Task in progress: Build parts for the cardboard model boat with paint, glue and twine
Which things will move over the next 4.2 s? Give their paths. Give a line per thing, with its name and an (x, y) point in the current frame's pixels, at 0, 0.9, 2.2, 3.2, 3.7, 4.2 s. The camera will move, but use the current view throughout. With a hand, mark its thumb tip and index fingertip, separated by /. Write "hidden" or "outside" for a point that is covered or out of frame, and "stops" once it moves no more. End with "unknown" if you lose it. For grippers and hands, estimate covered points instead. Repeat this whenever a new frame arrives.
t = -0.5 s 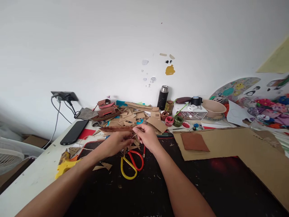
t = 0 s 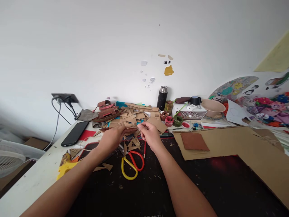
length of twine: (97, 149) (98, 157) (98, 156) (89, 149) (98, 156) (99, 147)
brown cardboard boat hull: (121, 130) (123, 134) (126, 137) (119, 141) (126, 133) (125, 130)
left hand: (125, 130)/(125, 132) (127, 136)/(129, 138) (127, 136)/(130, 137) (119, 146)/(120, 141) (121, 134)/(119, 137) (120, 130)/(120, 134)

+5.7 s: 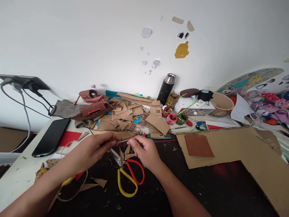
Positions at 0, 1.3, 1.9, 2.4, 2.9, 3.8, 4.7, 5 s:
length of twine: (86, 174) (90, 168) (90, 167) (89, 170) stops
brown cardboard boat hull: (120, 136) (124, 135) (125, 134) (127, 135) stops
left hand: (117, 142)/(121, 143) (123, 138)/(125, 140) (124, 135)/(124, 139) (123, 132)/(122, 131) (123, 132)/(121, 133) stops
right hand: (130, 139)/(127, 145) (135, 145)/(134, 144) (137, 142)/(136, 145) (139, 135)/(138, 138) stops

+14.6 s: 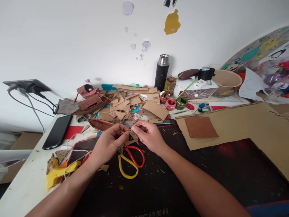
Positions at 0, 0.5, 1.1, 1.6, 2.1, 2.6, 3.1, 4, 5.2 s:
length of twine: (84, 154) (86, 157) (70, 157) (63, 160) (65, 161) (69, 160) (68, 161) (67, 169) (70, 161)
red and yellow scissors: (129, 159) (129, 159) (129, 159) (128, 158) (136, 163) (143, 166) (149, 168) (146, 160) (145, 160)
left hand: (132, 132)/(129, 134) (132, 137)/(130, 138) (107, 122)/(106, 123) (104, 123)/(103, 124) (106, 124)/(106, 125) (120, 138)/(118, 138) (120, 136)/(119, 135) (129, 139)/(126, 137) (116, 127)/(115, 130)
right hand: (130, 126)/(132, 130) (131, 130)/(131, 132) (116, 161)/(119, 153) (129, 163)/(127, 154) (137, 170)/(135, 159) (145, 172)/(141, 165) (142, 164)/(143, 163) (142, 152)/(139, 154) (144, 153)/(130, 151)

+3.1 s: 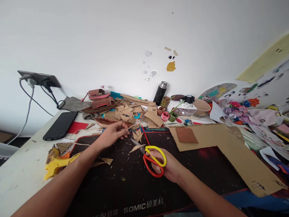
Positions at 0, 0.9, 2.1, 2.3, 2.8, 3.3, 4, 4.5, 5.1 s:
length of twine: (86, 145) (99, 142) (93, 142) (91, 142) (94, 142) (95, 143) (96, 143) (95, 144) (94, 145)
red and yellow scissors: (151, 158) (149, 150) (149, 151) (147, 153) (145, 154) (145, 154) (143, 155) (141, 154) (141, 157)
left hand: (132, 130)/(127, 131) (143, 129)/(138, 130) (131, 122)/(126, 126) (129, 122)/(126, 125) (129, 128)/(128, 129) (129, 130)/(129, 130) (130, 133)/(130, 134) (129, 133)/(128, 134) (128, 138)/(127, 140)
right hand: (148, 152)/(146, 156) (149, 141)/(143, 147) (152, 141)/(136, 145) (146, 142)/(133, 148) (137, 144)/(133, 150) (136, 145)/(133, 151) (133, 146)/(131, 151) (131, 147)/(133, 152) (131, 154)/(133, 155)

